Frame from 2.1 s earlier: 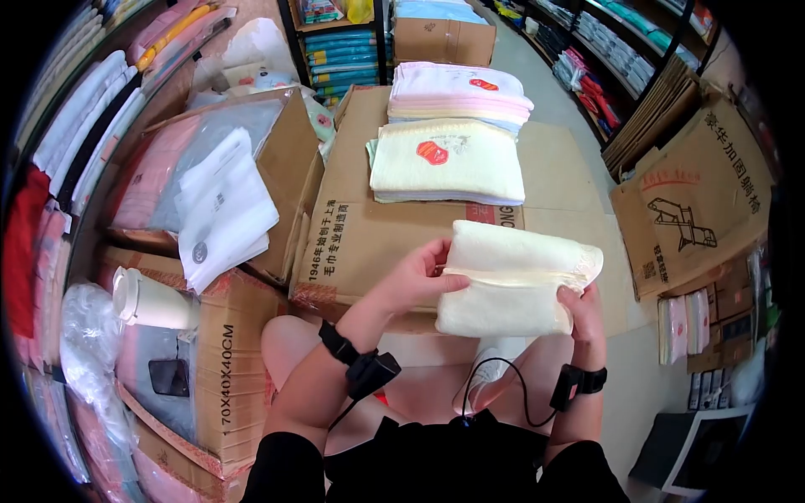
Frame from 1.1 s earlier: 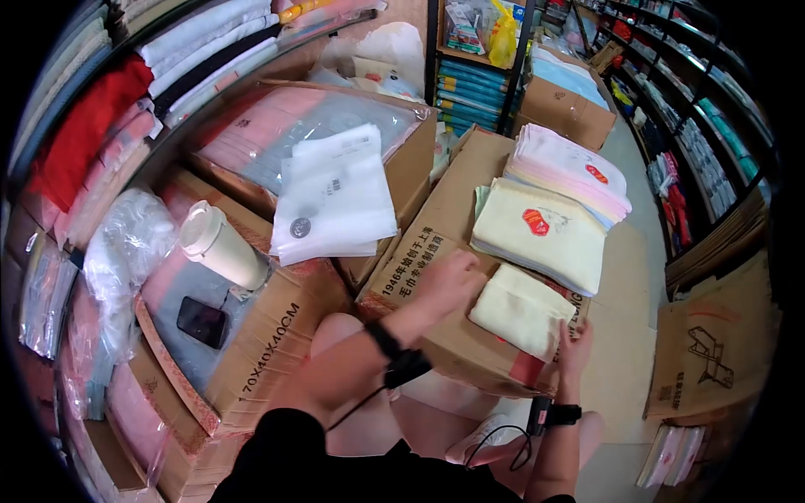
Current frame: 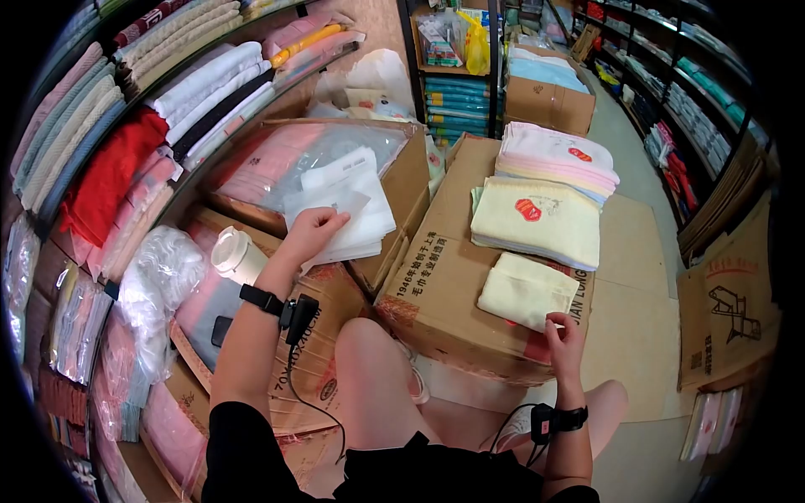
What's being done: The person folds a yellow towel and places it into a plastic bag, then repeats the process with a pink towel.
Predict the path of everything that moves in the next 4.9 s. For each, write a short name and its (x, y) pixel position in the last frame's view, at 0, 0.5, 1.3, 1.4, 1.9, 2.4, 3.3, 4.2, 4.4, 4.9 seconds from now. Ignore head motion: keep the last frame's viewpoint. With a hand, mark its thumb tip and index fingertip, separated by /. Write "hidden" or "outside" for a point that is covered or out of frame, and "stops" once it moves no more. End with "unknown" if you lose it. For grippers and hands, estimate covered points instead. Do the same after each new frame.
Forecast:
frosted plastic bag: (336, 211) (362, 237) (485, 357) (485, 358) (495, 346) (496, 314) (517, 344) (432, 268) (433, 275) (433, 275)
left hand: (346, 215)/(333, 228) (404, 248)/(401, 257) (501, 327)/(498, 340) (498, 326)/(496, 341) (495, 335)/(490, 337) (469, 313)/(459, 313) (526, 418)/(527, 413) (447, 299)/(448, 291) (479, 318)/(472, 303) (516, 302)/(512, 310)
right hand: (549, 320)/(550, 315) (522, 323)/(518, 319) (494, 346)/(488, 348) (497, 345)/(486, 348) (530, 328)/(523, 336) (532, 333)/(535, 335) (494, 337)/(518, 300) (521, 296)/(539, 255) (524, 297)/(543, 258) (532, 299)/(535, 274)

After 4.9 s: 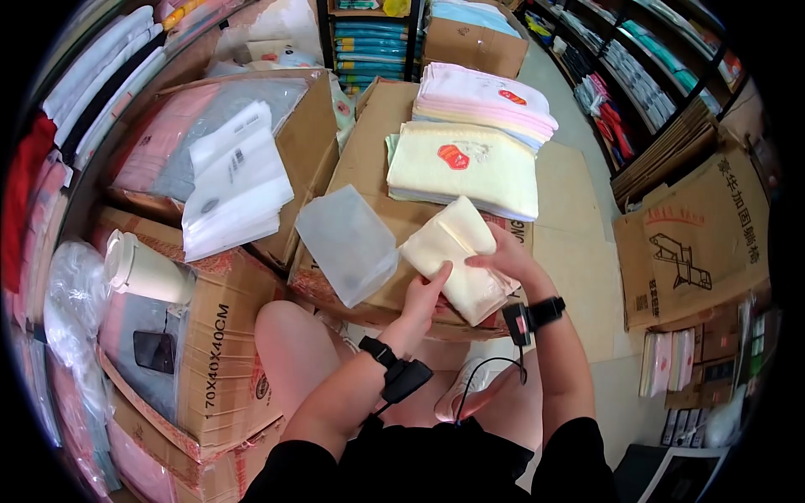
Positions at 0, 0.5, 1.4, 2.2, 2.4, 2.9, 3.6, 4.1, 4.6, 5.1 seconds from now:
folded pale yellow towel: (459, 259) (462, 259) (444, 303) (491, 291) (496, 297) (452, 297) (405, 283) (394, 297) (409, 288) (421, 299)
frosted plastic bag: (348, 243) (348, 243) (348, 243) (348, 243) (345, 242) (344, 249) (351, 244) (336, 244) (356, 232) (335, 280)
left hand: (450, 264)/(445, 272) (454, 273)/(443, 250) (396, 269)/(409, 260) (382, 269)/(362, 247) (380, 282)/(370, 256) (412, 275)/(441, 271) (377, 264)/(377, 260) (361, 256)/(361, 255) (369, 276)/(363, 274) (404, 281)/(401, 278)
right hand: (468, 260)/(468, 230) (474, 278)/(490, 240) (436, 318)/(424, 281) (499, 305)/(497, 256) (503, 307)/(491, 266) (459, 314)/(462, 263) (408, 298)/(418, 252) (400, 308)/(395, 273) (421, 305)/(418, 262) (412, 302)/(404, 277)

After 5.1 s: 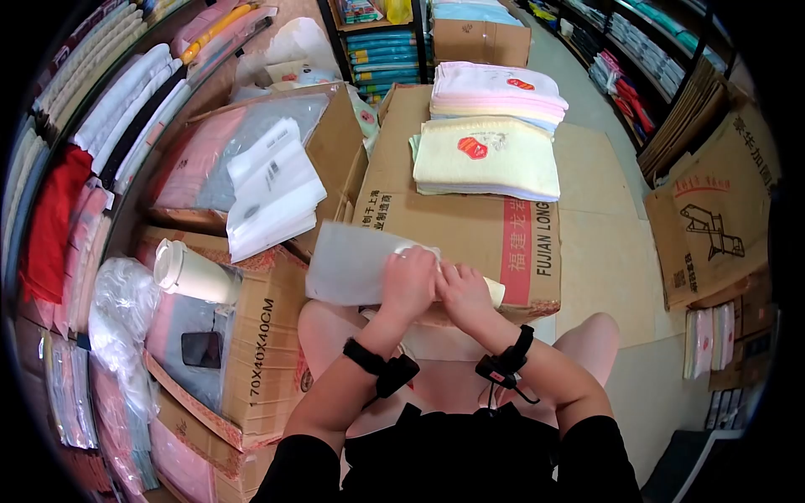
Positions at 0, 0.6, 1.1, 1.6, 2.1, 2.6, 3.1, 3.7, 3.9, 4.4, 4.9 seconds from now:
folded pale yellow towel: (450, 279) (470, 291) (468, 286) (460, 270) (458, 271) (457, 272) (446, 253) (463, 262) (460, 263) (465, 263) (455, 259)
frosted plastic bag: (369, 265) (438, 216) (434, 231) (435, 236) (427, 232) (422, 226) (432, 206) (442, 227) (429, 240) (445, 238) (437, 232)
left hand: (434, 265)/(431, 262) (443, 278)/(430, 263) (431, 285)/(428, 281) (449, 305)/(447, 301) (441, 272)/(436, 264) (443, 243)/(432, 233) (477, 258)/(476, 251) (442, 282)/(437, 284) (461, 297)/(452, 299) (452, 284)/(445, 285) (454, 261)/(454, 242)
right hand: (444, 286)/(434, 262) (467, 286)/(460, 263) (471, 285)/(461, 271) (464, 276)/(468, 256) (470, 276)/(477, 241) (472, 296)/(481, 268) (473, 288)/(479, 261) (491, 278)/(491, 263) (489, 282)/(490, 266) (478, 286)/(487, 267) (476, 299)/(482, 265)

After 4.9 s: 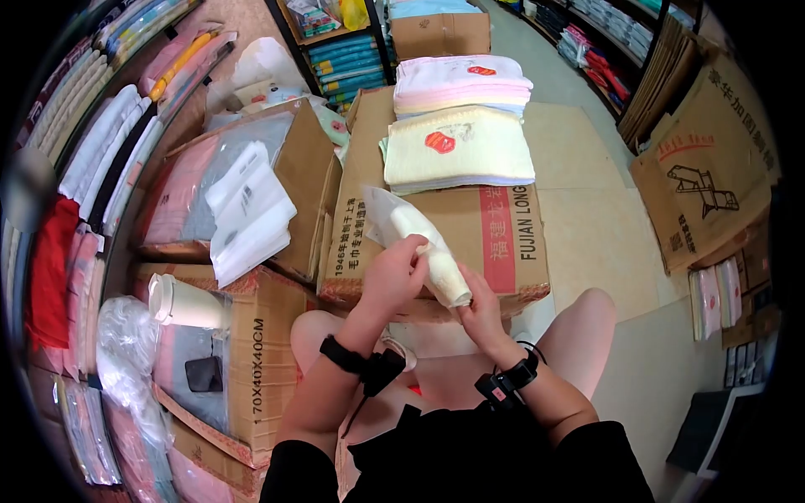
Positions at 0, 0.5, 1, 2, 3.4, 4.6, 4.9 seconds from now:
folded pale yellow towel: (431, 257) (435, 246) (451, 239) (445, 238) (439, 243) (444, 259) (435, 287)
frosted plastic bag: (404, 233) (410, 225) (429, 210) (424, 219) (433, 238) (448, 260) (439, 286)
left hand: (428, 258)/(426, 239) (450, 268)/(434, 264) (431, 281)/(423, 282) (442, 268)/(439, 273) (472, 293)/(463, 295) (478, 313)/(470, 302) (404, 259)/(399, 239)
right hand: (458, 294)/(459, 258) (458, 280)/(459, 253) (471, 268)/(477, 246) (467, 276)/(475, 246) (463, 269)/(470, 244) (479, 259)/(479, 256) (478, 266)/(473, 261)

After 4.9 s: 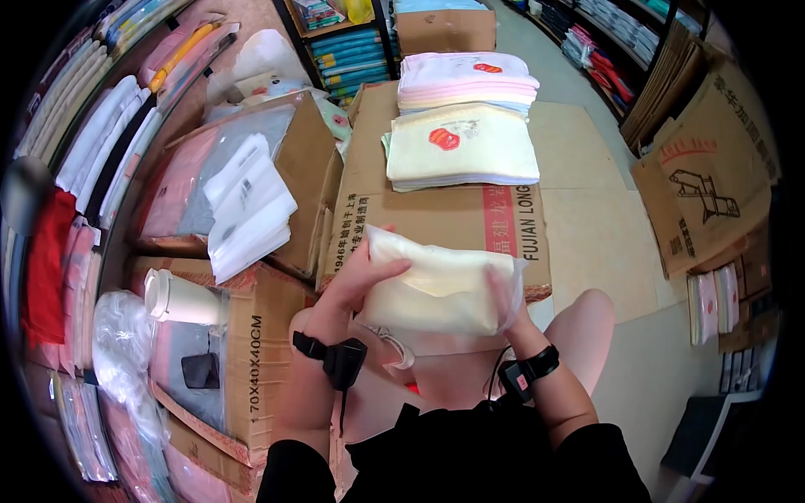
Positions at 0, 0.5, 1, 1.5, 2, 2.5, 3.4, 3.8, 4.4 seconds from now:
folded pale yellow towel: (438, 287) (441, 294) (437, 290) (435, 280) (434, 282) (418, 269) (407, 256) (427, 250) (476, 263)
frosted plastic bag: (441, 285) (445, 293) (441, 287) (438, 279) (436, 281) (421, 265) (412, 251) (434, 240) (472, 260)
left hand: (407, 257)/(402, 237) (394, 257)/(403, 254) (366, 245)/(393, 245) (389, 265)/(392, 253) (386, 275)/(388, 258) (364, 265)/(368, 251) (343, 262)/(358, 251) (369, 275)/(375, 250) (431, 247)/(435, 219)
right hand: (482, 266)/(476, 261) (504, 254)/(482, 259) (502, 245)/(489, 249) (512, 238)/(502, 239) (515, 232)/(507, 243) (501, 263)/(498, 260) (495, 262)/(489, 255) (513, 236)/(513, 236) (520, 242)/(515, 232)

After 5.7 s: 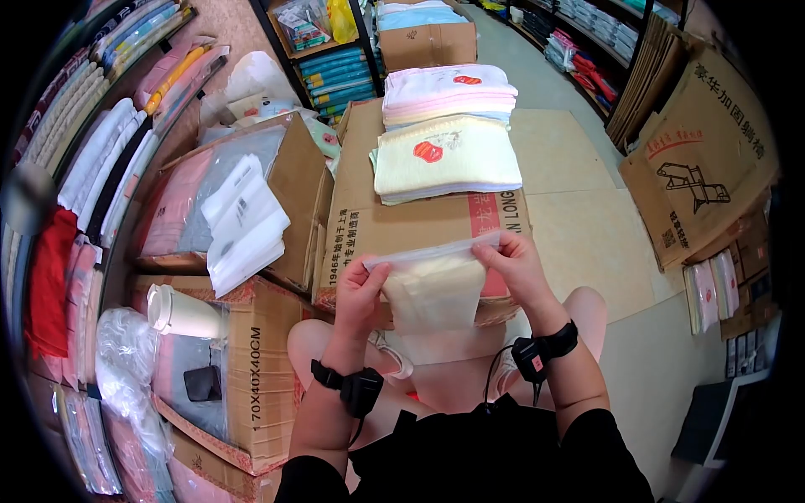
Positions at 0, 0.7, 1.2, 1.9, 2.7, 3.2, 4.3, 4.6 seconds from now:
folded pale yellow towel: (433, 288) (424, 288) (450, 296) (447, 302) (445, 301) (453, 300) (472, 297) (473, 298)
frosted plastic bag: (431, 282) (422, 281) (450, 290) (447, 296) (445, 295) (453, 294) (468, 290) (469, 291)
left hand: (382, 262)/(385, 259) (370, 262)/(375, 255) (437, 265)/(431, 253) (444, 269)/(433, 265) (435, 281)/(426, 277) (425, 288)/(415, 284) (406, 295)/(399, 292) (404, 301)/(397, 300)
right hand: (477, 244)/(471, 242) (477, 244)/(476, 248) (458, 259)/(460, 259) (452, 264)/(456, 262) (460, 263)/(463, 260) (472, 266)/(476, 264) (498, 255)/(497, 255) (502, 251)/(500, 251)

